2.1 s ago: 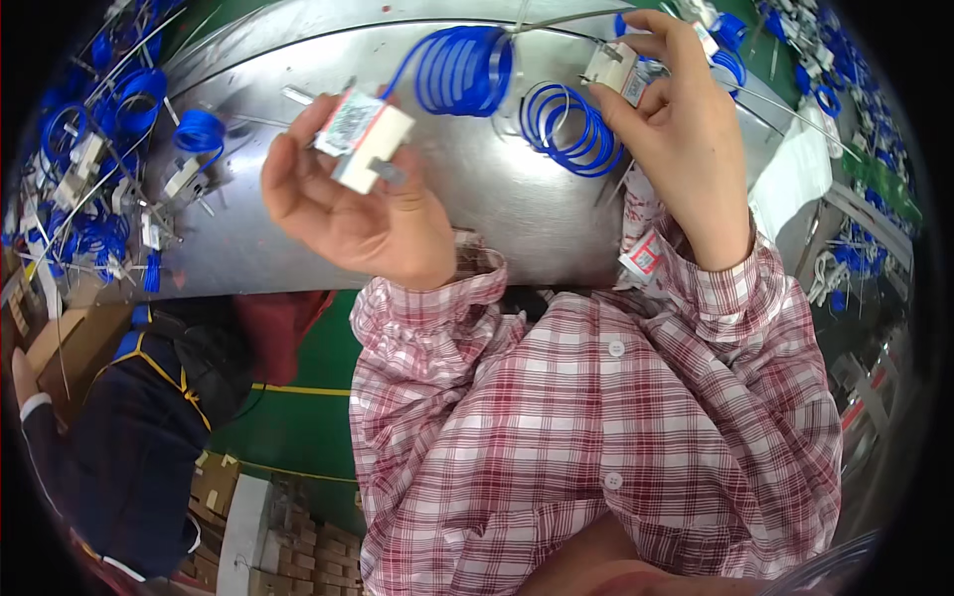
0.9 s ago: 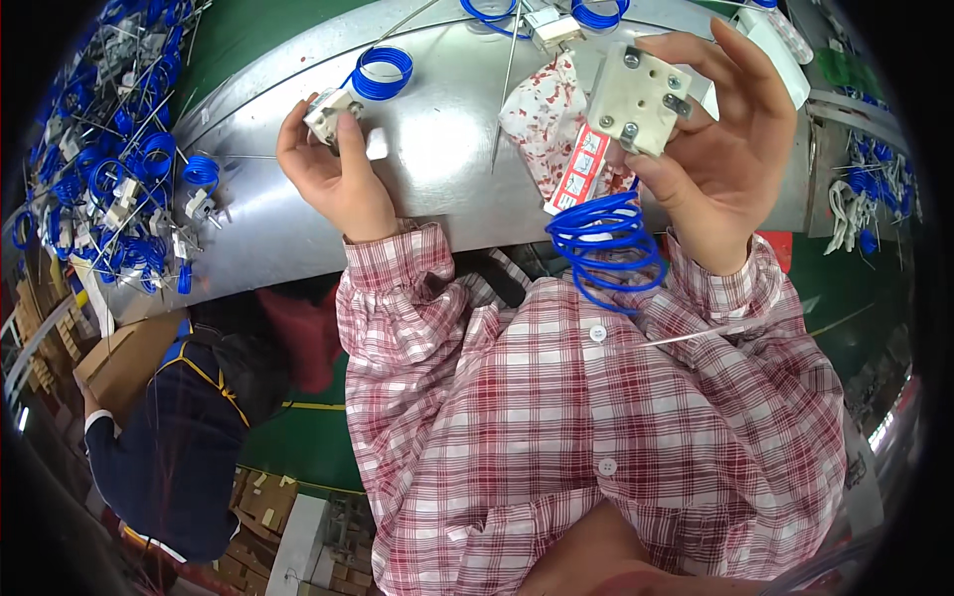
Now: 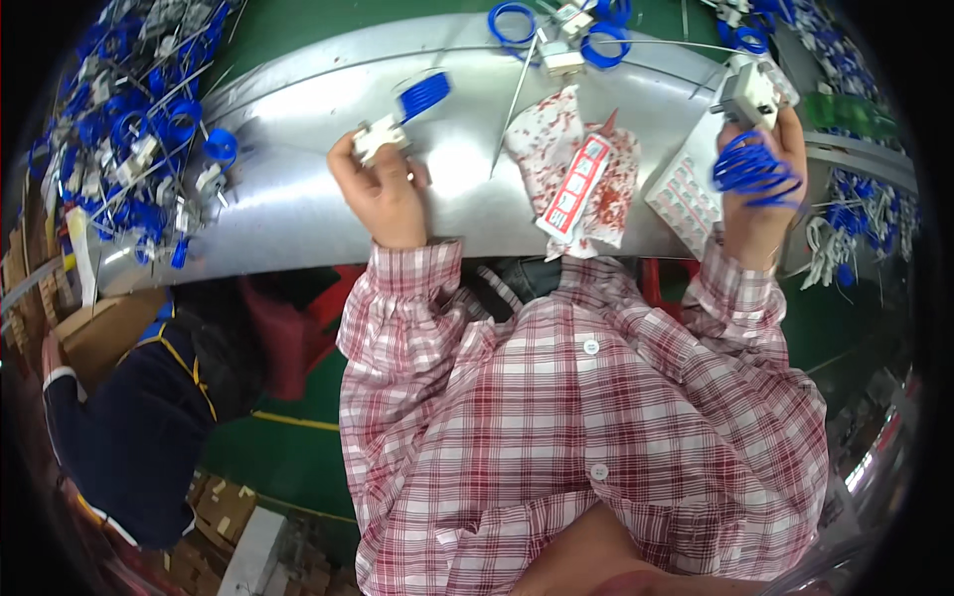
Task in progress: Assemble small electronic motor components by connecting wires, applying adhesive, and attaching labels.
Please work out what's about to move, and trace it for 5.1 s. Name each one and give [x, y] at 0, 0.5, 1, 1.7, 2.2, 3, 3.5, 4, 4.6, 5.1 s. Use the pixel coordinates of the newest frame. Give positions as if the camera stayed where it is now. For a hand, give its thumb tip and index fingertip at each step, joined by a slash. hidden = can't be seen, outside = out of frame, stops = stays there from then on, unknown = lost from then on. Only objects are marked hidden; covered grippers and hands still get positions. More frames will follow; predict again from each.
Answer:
white thermostat with blue coil: [380, 140] [386, 135] [389, 139] [376, 144] [397, 132] [643, 184] [608, 177] [628, 173] [664, 146] [688, 127]
white thermostat with blue coil: [753, 94] [626, 45] [496, 30] stops
white thermostat with blue coil: [562, 61] [562, 61] [562, 61] [690, 64] [735, 78] outside outside hidden hidden hidden
white strip of labels: [690, 186] [690, 186] [690, 186] [690, 186] [690, 186] [690, 186] [690, 186] [727, 161] stops
left hand: [385, 140]/[363, 133] [394, 134]/[369, 130] [399, 137]/[371, 135] [381, 144]/[361, 138] [405, 133]/[375, 126] [642, 214]/[625, 155] [610, 215]/[579, 163] [628, 203]/[593, 145] [644, 186]/[663, 139] [675, 148]/[697, 109]
right hand: [767, 124]/[770, 89] outside [550, 30]/outside [733, 74]/outside [785, 119]/[696, 27] [691, 261]/[695, 215] [669, 162]/[678, 152] [661, 154]/[676, 144] stops

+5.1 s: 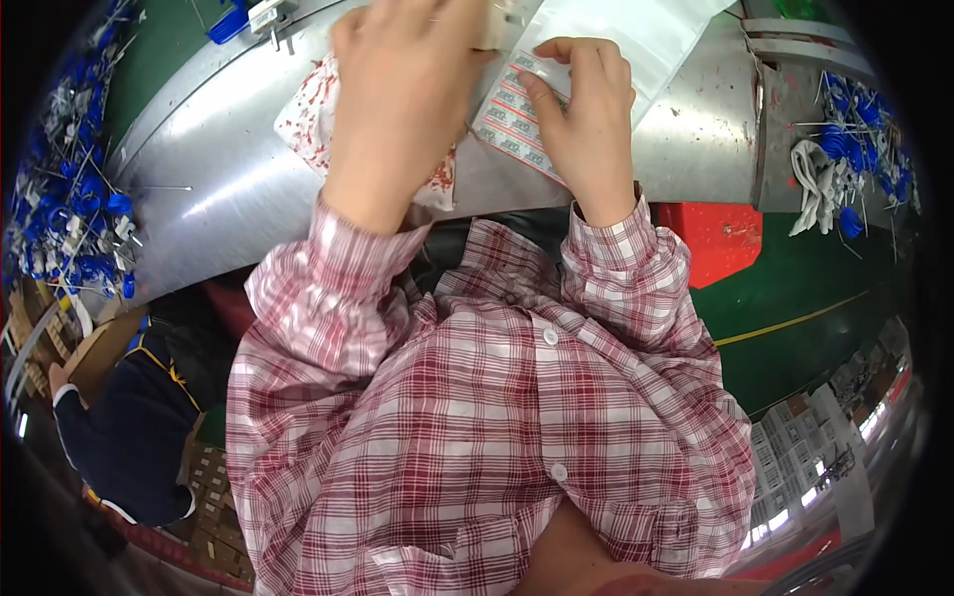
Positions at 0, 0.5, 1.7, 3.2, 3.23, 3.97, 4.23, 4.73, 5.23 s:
white thermostat with blue coil: [499, 22] [406, 107] [455, 82] [189, 277] [191, 280] [216, 280] [218, 275] [216, 270] [212, 266]
white strip of labels: [596, 52] [605, 60] [587, 85] [169, 43] stops
small red-edged label: hidden hidden hidden [258, 289] [260, 290] [248, 287] [251, 285] [243, 277] [234, 267]
left hand: [487, 59]/outside [458, 116]/[374, 35] [502, 88]/[483, 63] [202, 344]/[159, 166] [205, 347]/[161, 170] [237, 342]/[178, 175] [239, 339]/[182, 172] [236, 332]/[183, 166] [234, 312]/[181, 178]
right hand: [532, 78]/[552, 51] [541, 110]/[568, 73] [647, 109]/[660, 99] [298, 309]/[269, 299] [299, 306]/[270, 296] [285, 305]/[258, 287] [285, 298]/[259, 279] [281, 287]/[258, 275] [278, 274]/[236, 272]

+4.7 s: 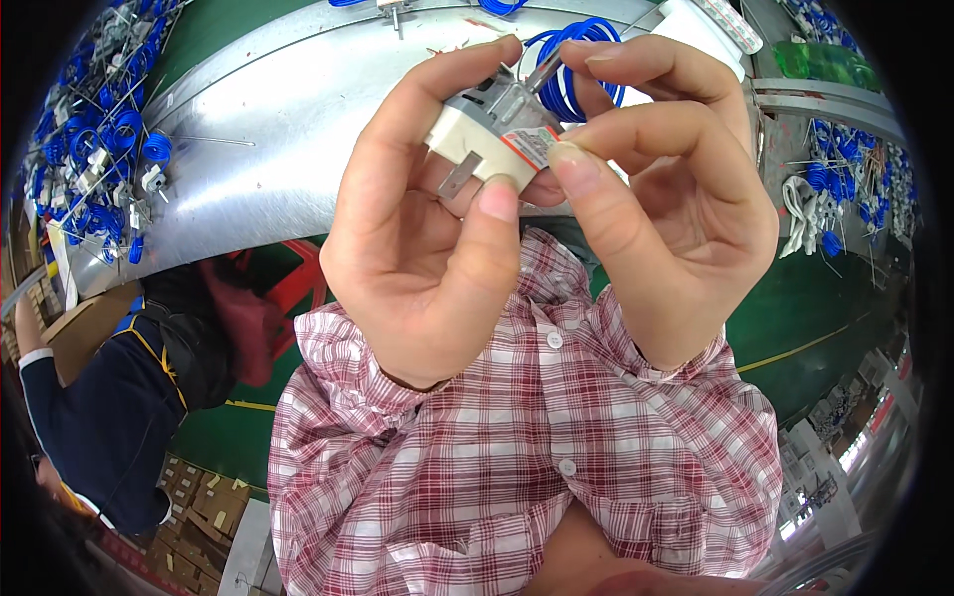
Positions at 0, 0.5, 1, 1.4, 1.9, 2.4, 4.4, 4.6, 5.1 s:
white thermostat with blue coil: [492, 134] [479, 132] [473, 121] [476, 119] [473, 119] [472, 120] [79, 283] [88, 243] [85, 262]
small red-edged label: [532, 146] [519, 138] [509, 126] [515, 129] [513, 125] [509, 120] hidden hidden hidden
left hand: [520, 185]/[464, 47] [509, 173]/[467, 52] [475, 141]/[460, 52] [481, 148]/[463, 50] [483, 144]/[459, 46] [481, 142]/[459, 45] [176, 184]/[157, 186] [156, 179]/[136, 183] [136, 208]/[120, 218]
right hand: [570, 163]/[581, 140] [550, 159]/[559, 132] [543, 142]/[554, 106] [540, 141]/[549, 106] [537, 133]/[545, 98] [544, 124]/[558, 102] [589, 56]/outside [581, 45]/outside [588, 46]/[579, 8]

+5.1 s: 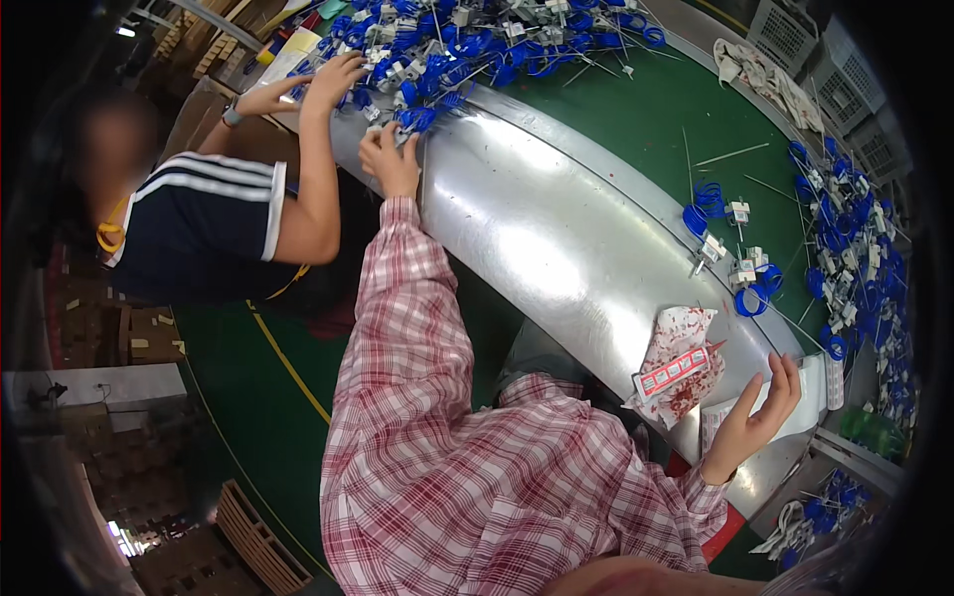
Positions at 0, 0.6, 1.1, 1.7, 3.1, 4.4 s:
white thermostat with blue coil: [400, 136] [478, 204] [475, 153] [475, 153] hidden hidden
white thermostat with blue coil: [713, 249] [713, 249] [713, 249] [713, 249] [607, 244] [718, 465]
red and white adhesive tube: [674, 371] [674, 371] [674, 371] [684, 361] [807, 510] [744, 543]
left hand: [412, 137]/[394, 125] [454, 191]/[449, 190] [482, 192]/[467, 181] [654, 391]/[673, 357] [602, 246]/[608, 208] [712, 416]/[727, 461]

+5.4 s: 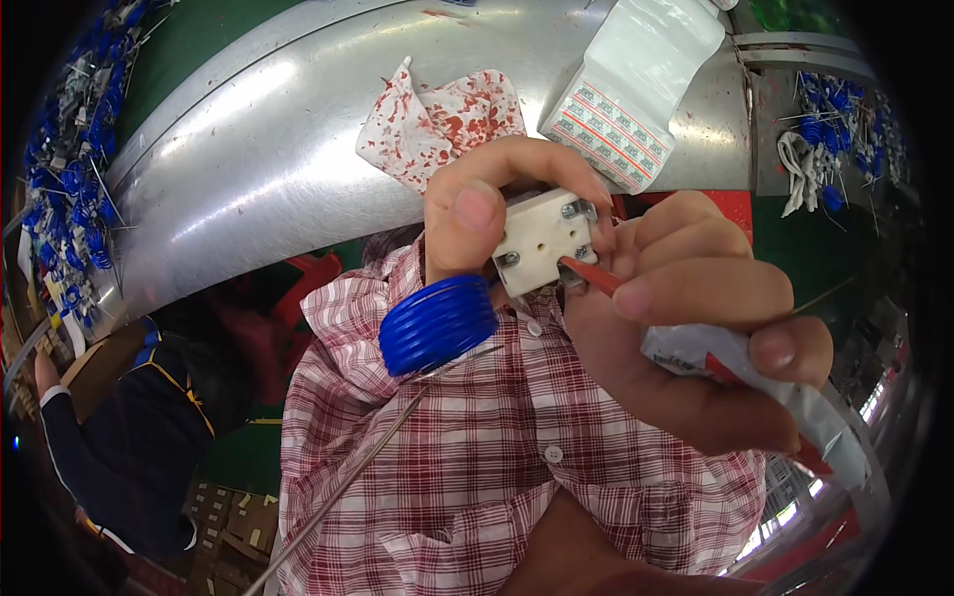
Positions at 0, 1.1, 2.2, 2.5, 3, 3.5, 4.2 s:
white thermostat with blue coil: [543, 241] [535, 217] [530, 197] [525, 194] [503, 154] [123, 161] hidden
red and white adhesive tube: [738, 365] [758, 250] [755, 259] [748, 253] [747, 248] [768, 217] [772, 192]
left hand: [396, 181]/[591, 190] [397, 161]/[579, 177] [408, 141]/[569, 189] [413, 123]/[565, 151] [417, 85]/[525, 96] [121, 151]/[102, 159] outside
right hand: [768, 467]/[813, 328] [832, 294]/[804, 199] [821, 316]/[809, 194] [825, 344]/[820, 189] [816, 365]/[866, 218] [815, 271]/[817, 153] [807, 202]/[779, 112]

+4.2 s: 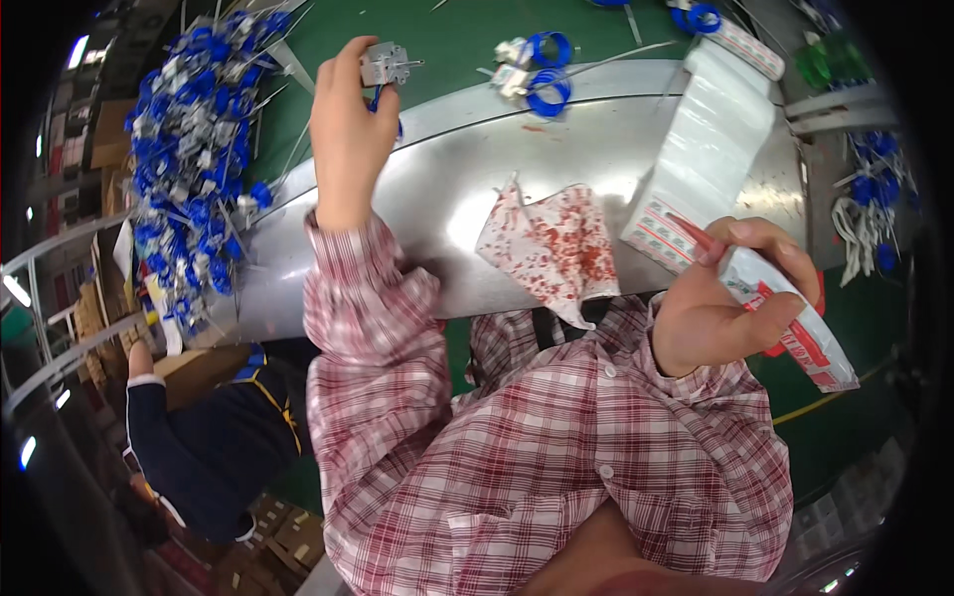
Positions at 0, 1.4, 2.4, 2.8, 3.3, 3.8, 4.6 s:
white thermostat with blue coil: [383, 66] [478, 220] [518, 227] [517, 222] [609, 301] [618, 306] [618, 304]
red and white adhesive tube: [775, 305] [794, 312] [814, 308] [820, 306] [745, 445] [740, 430] [724, 422]
left hand: [387, 88]/[378, 42] [456, 193]/[498, 170] [509, 193]/[538, 169] [511, 189]/[540, 164] [517, 269]/[653, 276] [513, 264]/[654, 277] [511, 261]/[648, 274]
right hand: [802, 311]/[791, 232] [823, 340]/[809, 259] unknown

